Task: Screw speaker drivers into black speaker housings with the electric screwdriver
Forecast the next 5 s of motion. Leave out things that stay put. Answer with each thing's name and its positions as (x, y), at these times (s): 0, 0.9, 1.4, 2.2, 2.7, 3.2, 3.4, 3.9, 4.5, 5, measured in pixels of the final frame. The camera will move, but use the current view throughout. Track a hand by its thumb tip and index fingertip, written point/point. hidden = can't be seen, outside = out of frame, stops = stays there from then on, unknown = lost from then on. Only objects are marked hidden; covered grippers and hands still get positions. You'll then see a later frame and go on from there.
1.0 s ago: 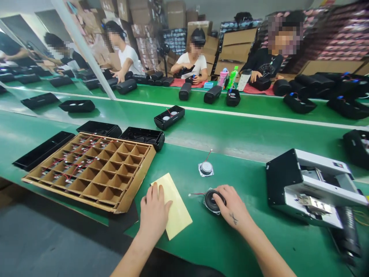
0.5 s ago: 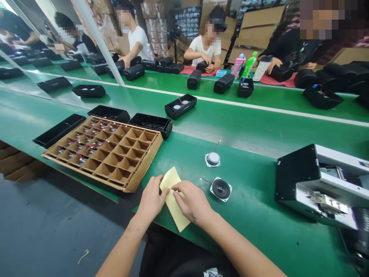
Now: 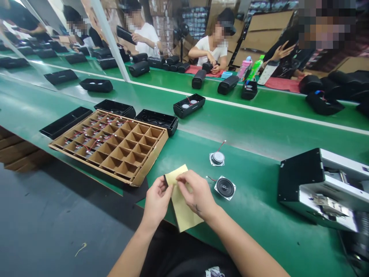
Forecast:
yellow backing sheet: (182, 200) (188, 196) (182, 196) (177, 173) (171, 169) (172, 164) (175, 168) stops
black foam strip: (165, 181) (176, 191) (179, 191) hidden hidden (166, 181) (197, 189) (277, 214) (255, 199) (232, 193)
speaker driver with red wire: (225, 187) (225, 187) (225, 187) (225, 187) (225, 187) (225, 187) (225, 187) (225, 188) (222, 195) (225, 205)
left hand: (174, 183)/(173, 176) (178, 194)/(187, 187) (174, 167)/(174, 168) (166, 155)/(165, 148) (146, 155)/(144, 156) (149, 158)/(146, 158) (179, 155)/(179, 148) (225, 185)/(230, 176) (226, 188)/(223, 188) (232, 197)/(229, 206)
right hand: (179, 182)/(176, 182) (179, 188)/(177, 190) (188, 201)/(187, 204) (177, 176)/(172, 169) (165, 175)/(164, 162) (163, 170)/(157, 164) (190, 187)/(183, 179) (265, 199)/(253, 188) (248, 195)/(240, 193) (236, 192)/(234, 195)

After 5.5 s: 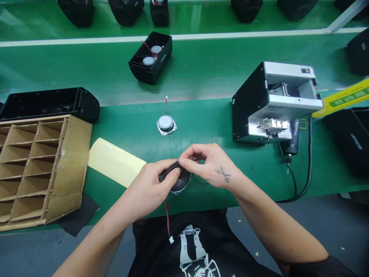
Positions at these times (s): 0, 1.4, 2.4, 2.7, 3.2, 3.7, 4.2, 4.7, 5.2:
black foam strip: (179, 164) (188, 171) (187, 172) (188, 172) (185, 173) (186, 175) (186, 178) (187, 178) (189, 176)
speaker driver with red wire: (179, 178) (178, 190) (176, 190) (176, 190) (179, 196) (179, 198) (180, 197) (181, 194) (182, 190)
left hand: (183, 169)/(186, 176) (180, 176)/(189, 174) (176, 173)/(188, 175) (180, 176)/(184, 179) (175, 185)/(186, 179) (175, 183)/(186, 184) (176, 182)/(186, 185) (178, 178)/(186, 184) (182, 175)/(183, 182)
right hand: (180, 162)/(181, 165) (192, 168)/(200, 175) (191, 170)/(195, 177) (192, 168)/(195, 175) (191, 166)/(197, 175) (192, 168)/(198, 177) (192, 173)/(195, 180) (192, 176)/(193, 183) (193, 175)/(190, 181)

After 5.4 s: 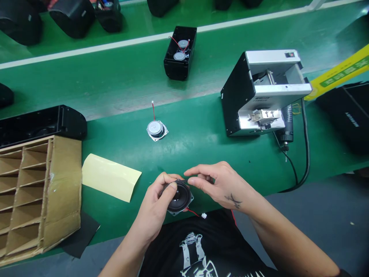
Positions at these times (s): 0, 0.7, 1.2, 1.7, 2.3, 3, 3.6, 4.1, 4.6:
black foam strip: (183, 182) (184, 182) (183, 178) (175, 179) (177, 182) (181, 181) (174, 156) (179, 167) (178, 172)
speaker driver with red wire: (179, 195) (178, 194) (179, 189) (173, 196) (175, 200) (177, 197) (172, 179) (179, 193) (178, 192)
left hand: (177, 180)/(178, 188) (180, 178)/(176, 186) (175, 182)/(179, 183) (171, 188)/(185, 177) (170, 185)/(183, 181) (174, 181)/(181, 189) (166, 168)/(174, 169) (167, 182)/(183, 181) (171, 184)/(179, 173)
right hand: (188, 180)/(186, 181) (186, 184)/(191, 188) (183, 183)/(186, 184) (176, 178)/(182, 179) (179, 179)/(186, 181) (184, 181)/(191, 185) (175, 174)/(174, 165) (173, 156)/(179, 169) (176, 177)/(175, 165)

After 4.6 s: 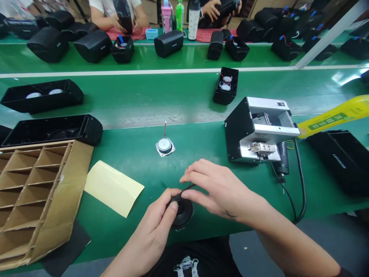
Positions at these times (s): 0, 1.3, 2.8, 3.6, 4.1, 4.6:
black foam strip: (184, 190) (188, 195) (178, 194) (182, 196) stops
left hand: (177, 202)/(183, 192) (177, 192)/(184, 198) (174, 198)/(182, 189) (173, 199)/(180, 199) (175, 195)/(180, 201) (180, 195)/(177, 202)
right hand: (184, 195)/(183, 184) (194, 193)/(195, 199) (181, 193)/(177, 193) (187, 192)/(190, 198) (188, 194)/(190, 201) (188, 196)/(189, 202)

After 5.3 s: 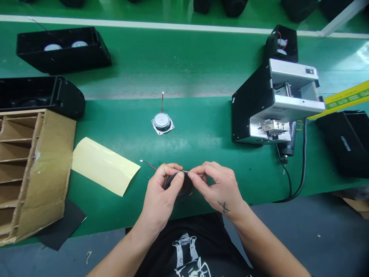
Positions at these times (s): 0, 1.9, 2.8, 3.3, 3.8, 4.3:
speaker driver with red wire: (182, 184) (199, 159) (288, 146) (261, 141) (231, 146) (192, 165)
speaker driver with red wire: (163, 122) (163, 122) (163, 122) (164, 123) (157, 157) (166, 168)
black speaker housing: (39, 95) (4, 84) (176, 165) stops
left hand: (183, 172)/(178, 179) (72, 99)/(62, 97) (216, 172)/(204, 161) (168, 119)/(157, 118) (158, 163)/(154, 147) (161, 176)/(167, 161)
right hand: (191, 172)/(190, 179) (207, 143)/(194, 143) (287, 137)/(272, 130) (281, 143)/(255, 130) (230, 156)/(231, 136) (200, 171)/(187, 156)

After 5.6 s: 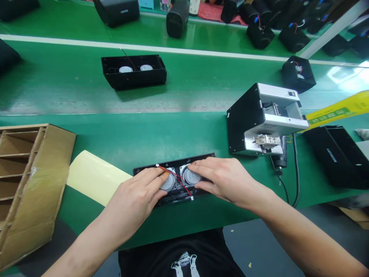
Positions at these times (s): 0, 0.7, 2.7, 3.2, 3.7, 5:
speaker driver with red wire: (167, 180) (167, 180) hidden hidden (183, 170) hidden
black electric screwdriver: (281, 154) (281, 154) hidden hidden outside outside
left hand: (166, 188)/(169, 176) (161, 192)/(165, 176) (191, 178)/(193, 166) (193, 179)/(193, 164) (186, 185)/(203, 170) (207, 180)/(209, 166)

